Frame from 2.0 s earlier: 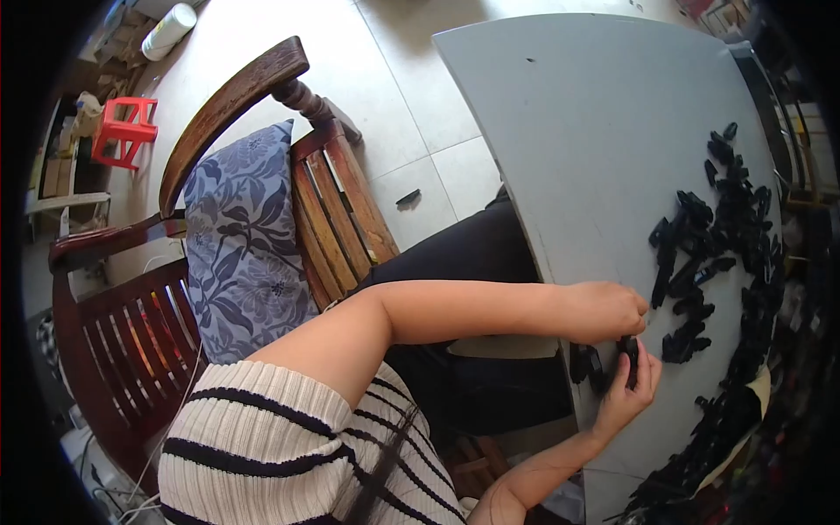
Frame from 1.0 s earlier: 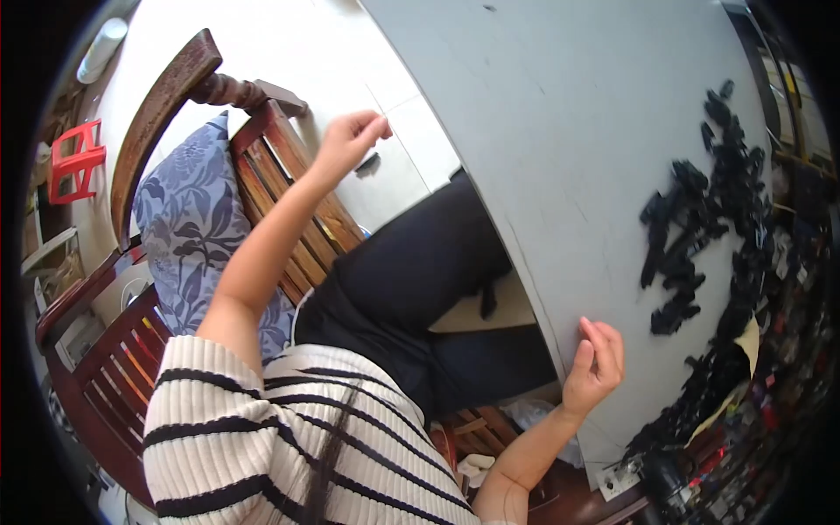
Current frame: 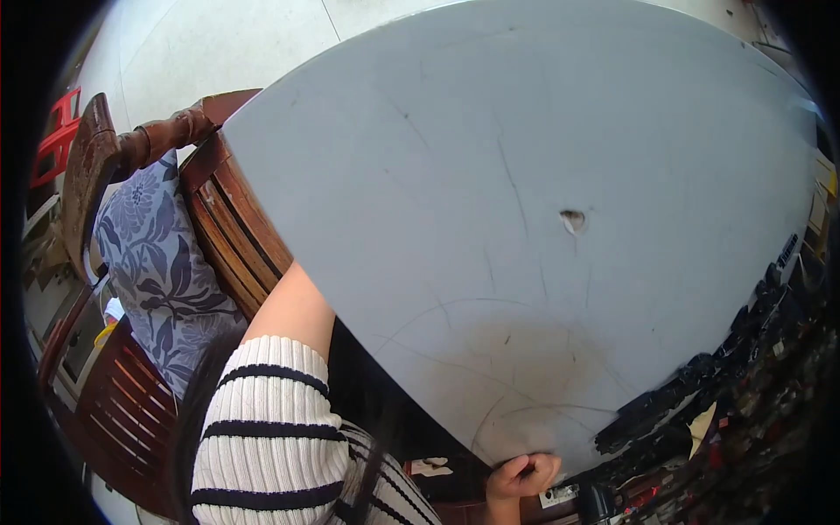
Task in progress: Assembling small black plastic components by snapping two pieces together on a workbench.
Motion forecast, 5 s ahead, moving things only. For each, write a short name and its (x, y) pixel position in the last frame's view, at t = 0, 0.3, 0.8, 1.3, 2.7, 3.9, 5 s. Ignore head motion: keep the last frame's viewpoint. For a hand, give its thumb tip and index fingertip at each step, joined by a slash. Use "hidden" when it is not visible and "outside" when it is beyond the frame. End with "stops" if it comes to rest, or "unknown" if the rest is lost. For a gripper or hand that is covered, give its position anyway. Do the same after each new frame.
long black plastic part: (612, 434) (612, 434) (612, 434) (610, 429) (534, 471) (534, 471) hidden
long black plastic part: hidden hidden hidden (659, 375) (659, 375) (569, 433) hidden
left hand: (391, 198)/(396, 192) (391, 186)/(396, 180) (387, 390)/(403, 392) (590, 399)/(615, 396) (593, 392)/(621, 399) (556, 418)/(572, 413) (495, 456)/(506, 454)
right hand: (522, 452)/(526, 461) (528, 438)/(529, 446) (569, 443)/(577, 440) (580, 426)/(588, 427) (596, 429)/(607, 425) (558, 427)/(578, 424) (619, 359)/(646, 348)

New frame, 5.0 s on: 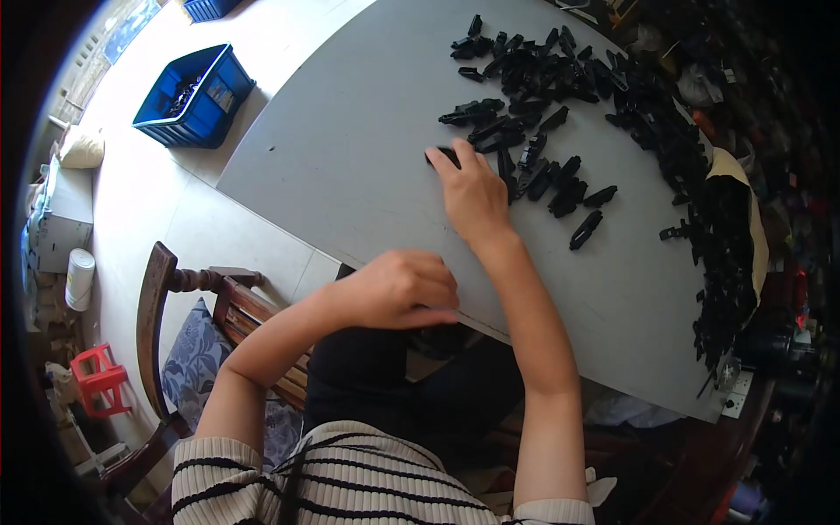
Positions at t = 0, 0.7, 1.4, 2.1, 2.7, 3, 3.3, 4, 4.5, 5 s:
long black plastic part: (507, 171) (498, 207) (505, 268) (507, 275) (507, 275) (507, 275) (507, 275) hidden hidden hidden
long black plastic part: hidden hidden (537, 202) (543, 201) (511, 239) (518, 257) (521, 256) hidden hidden hidden
short black plastic cap: hidden hidden (574, 235) (574, 234) (542, 257) (556, 282) (543, 273) hidden hidden hidden
left hand: (446, 313)/(451, 302) (472, 206)/(484, 195) (480, 264)/(492, 251) (531, 230)/(532, 216) (513, 248)/(525, 231) (504, 257)/(516, 242) (502, 260)/(511, 242) (571, 237)/(591, 198) (551, 222)/(573, 202) (497, 240)/(530, 228)
right hand: (452, 178)/(435, 152) (549, 246)/(545, 228) (516, 282)/(524, 259) (558, 231)/(576, 230) (540, 264)/(551, 250) (533, 280)/(547, 265) (515, 271)/(530, 254) (682, 309)/(697, 304) (691, 289)/(704, 288) (590, 236)/(609, 215)

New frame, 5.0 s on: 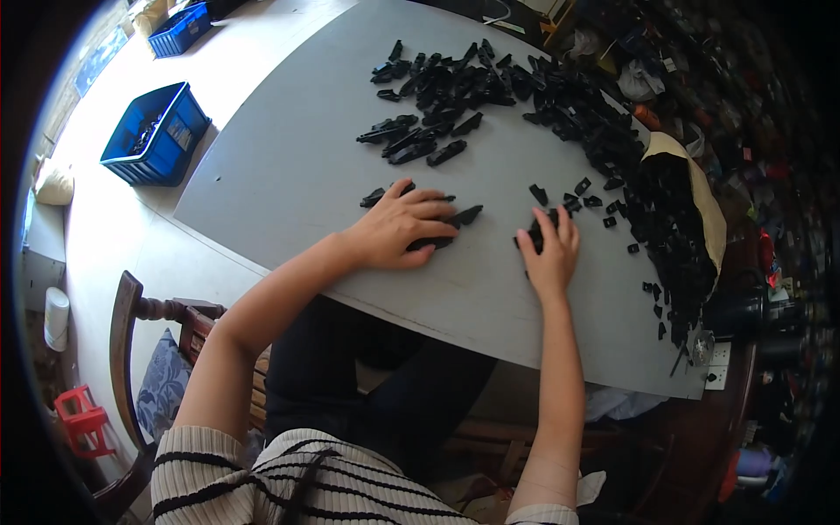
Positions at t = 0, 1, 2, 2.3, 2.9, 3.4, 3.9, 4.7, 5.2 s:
long black plastic part: hidden (432, 274) (426, 312) (412, 323) (412, 323) hidden hidden hidden hidden
long black plastic part: hidden hidden (393, 254) (393, 254) (410, 300) (407, 319) (407, 319) (407, 319) hidden
long black plastic part: hidden hidden (404, 247) (404, 247) (404, 247) (404, 247) (427, 258) (426, 308) (421, 313)
long black plastic part: hidden hidden (373, 229) (373, 229) (373, 229) (373, 229) (373, 229) (373, 229) (419, 239)
short black plastic cap: hidden hidden hidden hidden (499, 264) (499, 264) (474, 293) hidden hidden
left hand: (423, 246)/(453, 230) (437, 234)/(445, 206) (395, 317)/(406, 303) (396, 310)/(403, 286) (397, 310)/(406, 293) (400, 301)/(420, 279) (434, 271)/(446, 245) (416, 311)/(427, 294) (422, 252)/(427, 224)
right hand: (521, 233)/(538, 211) (509, 243)/(514, 222) (446, 331)/(452, 313) (469, 295)/(485, 281) (436, 323)/(442, 296) (478, 296)/(480, 279) (468, 305)/(478, 282) (456, 297)/(459, 280) (475, 273)/(482, 251)

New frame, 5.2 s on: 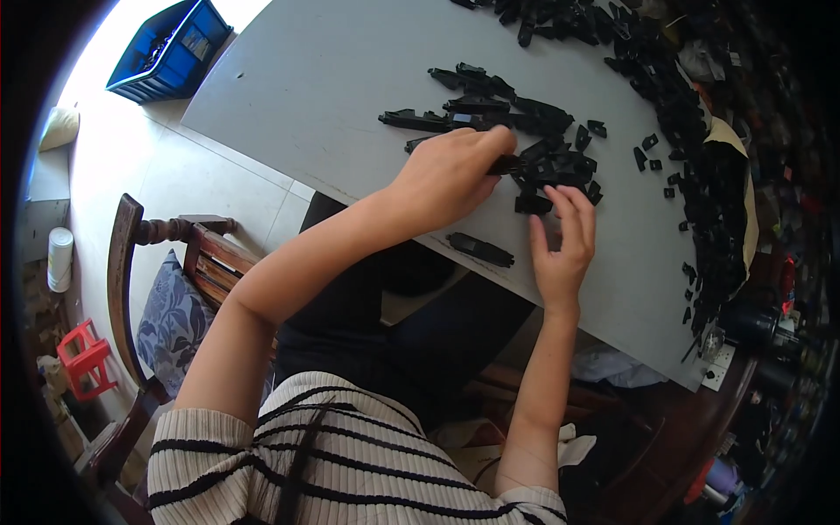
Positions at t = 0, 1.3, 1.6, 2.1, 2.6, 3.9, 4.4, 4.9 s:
long black plastic part: (499, 165) (472, 237) (472, 237) (472, 237) (472, 237) (472, 237) (472, 237) hidden
long black plastic part: (468, 153) (468, 153) (468, 167) (483, 211) (463, 220) stops
long black plastic part: (415, 121) (415, 121) (415, 121) (415, 121) (415, 121) (481, 203) (473, 207) (471, 227)
long black plastic part: hidden (480, 127) (480, 127) (480, 127) (480, 127) (480, 127) (480, 127) (487, 151)
short black plastic cap: hidden (531, 204) (560, 213) (508, 225) hidden hidden hidden hidden
left hand: (492, 180)/(504, 149) (457, 192)/(461, 174) (446, 181)/(448, 161) (456, 217)/(476, 197) (450, 185)/(454, 162) (454, 201)/(471, 186) (459, 209)/(476, 194) (466, 153)/(480, 134)
right hand: (541, 213)/(555, 192) (525, 220)/(534, 197) (564, 217)/(565, 197) (496, 238)/(504, 212) (503, 206)/(517, 177) (497, 233)/(506, 204) (476, 226)/(487, 197) (510, 191)/(519, 162)

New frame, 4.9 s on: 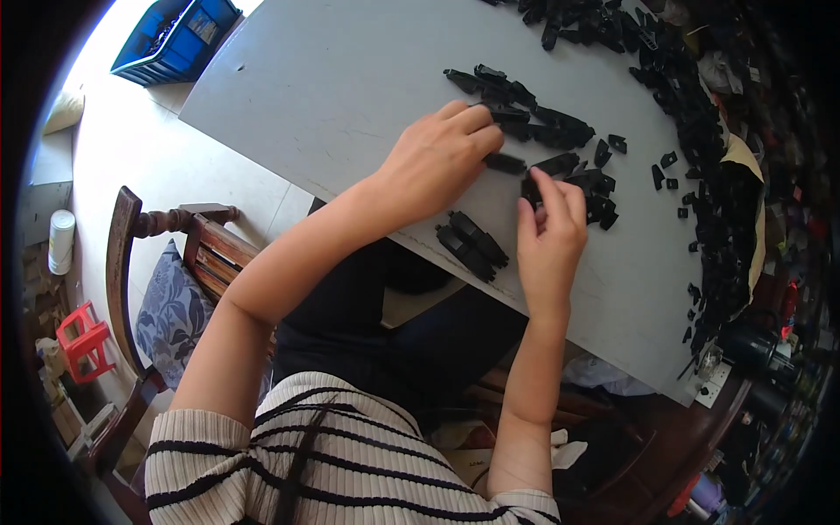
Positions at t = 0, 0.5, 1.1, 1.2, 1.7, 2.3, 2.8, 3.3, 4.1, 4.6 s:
long black plastic part: (501, 163) (499, 216) (492, 281) stops
long black plastic part: (556, 164) (556, 164) (550, 172) (557, 162) (540, 226) (507, 262) stops
long black plastic part: hidden hidden hidden hidden (547, 133) (547, 133) (536, 147) (537, 207) (511, 246) (511, 246)
long black plastic part: (491, 110) (491, 110) (491, 110) (491, 110) (491, 110) (491, 110) (491, 110) (491, 110) (527, 195) (530, 210)
short black plastic cap: (532, 189) (524, 234) hidden hidden hidden hidden hidden hidden hidden hidden
left hand: (478, 161)/(495, 142) (473, 214)/(488, 197) (525, 166)/(553, 159) (531, 168)/(565, 165) (512, 217)/(533, 205) (524, 189)/(529, 172) (527, 162)/(539, 130) (517, 208)/(527, 191) (505, 196)/(521, 180) (506, 206)/(526, 195)
right hand: (522, 203)/(533, 173) (525, 251)/(538, 232) (548, 204)/(568, 199) (549, 209)/(562, 198) (534, 240)/(548, 220) (573, 227)/(590, 224) (567, 235)/(579, 225) (532, 220)/(549, 204) (608, 229)/(609, 203) (526, 225)/(542, 202)

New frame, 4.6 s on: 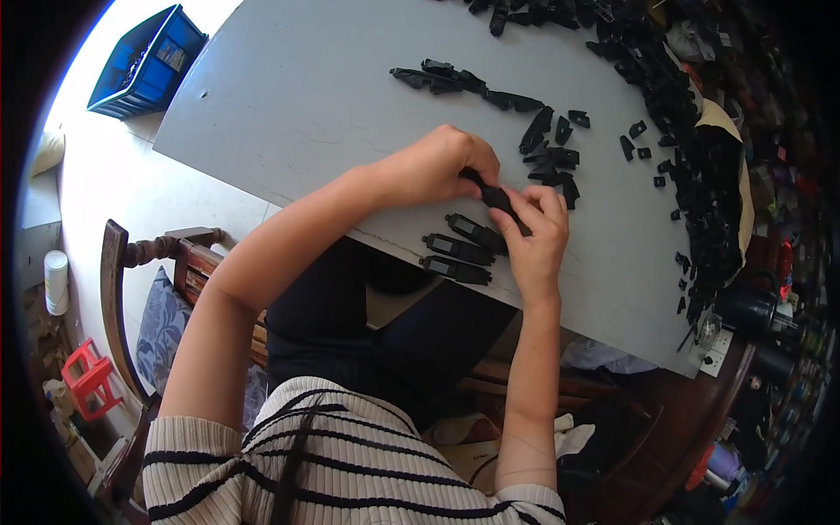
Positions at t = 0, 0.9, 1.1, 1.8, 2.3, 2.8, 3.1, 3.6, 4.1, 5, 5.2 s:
long black plastic part: (492, 196) (447, 218) stops
long black plastic part: (535, 130) (496, 173) (502, 198) (503, 205) (478, 211) stops
long black plastic part: (514, 101) (514, 101) (514, 101) (514, 101) (514, 101) (500, 144) (497, 179) (496, 198) (485, 198) stops
long black plastic part: (424, 80) (424, 80) (424, 80) (424, 80) (424, 80) (424, 80) (424, 80) (424, 80) (482, 147) (508, 187) (500, 181)
short black plastic cap: hidden (536, 169) (536, 169) (536, 169) (536, 176) (546, 179) (532, 206) hidden hidden hidden hidden
short black plastic cap: hidden hidden (580, 192) (580, 192) (580, 192) (580, 192) (580, 192) (562, 182) (542, 172) hidden hidden
left hand: (470, 195)/(488, 182) (483, 171)/(491, 156) (488, 197)/(499, 184) (484, 198)/(498, 185) (501, 154)/(512, 139) (495, 156)/(506, 133) (482, 180)/(488, 163) (478, 180)/(497, 165) (458, 150)/(462, 132) (486, 175)/(496, 165) (452, 79)/(463, 61)
right hand: (494, 213)/(507, 187) (566, 204)/(576, 177) (535, 206)/(547, 172) (520, 233)/(534, 214) (535, 187)/(538, 171) (537, 183)/(551, 159) (516, 205)/(528, 180) (537, 186)/(553, 181) (537, 169)/(541, 157) (533, 174)/(541, 157) (534, 152)/(548, 132)

